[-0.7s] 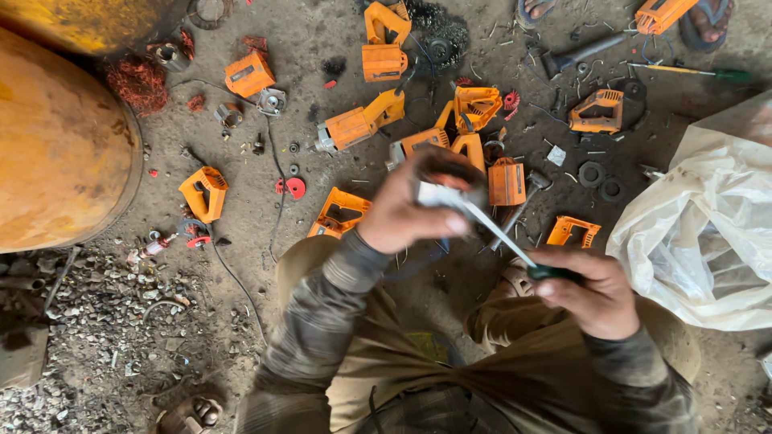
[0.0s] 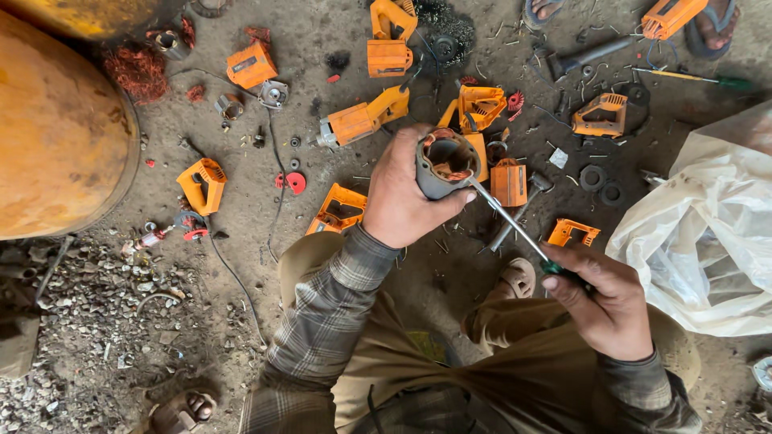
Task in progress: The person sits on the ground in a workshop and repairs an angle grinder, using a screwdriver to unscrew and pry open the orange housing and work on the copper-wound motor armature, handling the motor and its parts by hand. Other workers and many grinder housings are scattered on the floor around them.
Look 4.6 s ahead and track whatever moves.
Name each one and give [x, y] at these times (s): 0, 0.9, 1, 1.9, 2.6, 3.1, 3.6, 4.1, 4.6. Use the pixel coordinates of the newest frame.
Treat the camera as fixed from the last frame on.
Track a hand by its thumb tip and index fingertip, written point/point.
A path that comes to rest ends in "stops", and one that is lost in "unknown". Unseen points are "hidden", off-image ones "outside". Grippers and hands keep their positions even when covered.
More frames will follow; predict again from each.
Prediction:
grey motor stator with copper windings: [446, 163] [374, 159] [374, 163] [601, 288] [304, 7] [439, 131] [483, 186] [506, 190] [495, 196]
green-handled screwdriver with steel shaft: [528, 239] [469, 257] [457, 275] [469, 267] stops
left hand: [469, 195]/[434, 130] [407, 190]/[369, 147] [406, 195]/[367, 150] [589, 296]/[602, 255] outside [475, 155]/[435, 97] [495, 211]/[478, 152] [507, 219]/[504, 153] [509, 222]/[488, 162]
right hand: [547, 282]/[547, 251] [467, 273]/[477, 259] [452, 281]/[463, 273] [435, 296]/[435, 285] [445, 385]/[436, 376] [444, 385]/[441, 379] [502, 228]/[521, 194] [519, 218]/[541, 194] [520, 215]/[533, 195]

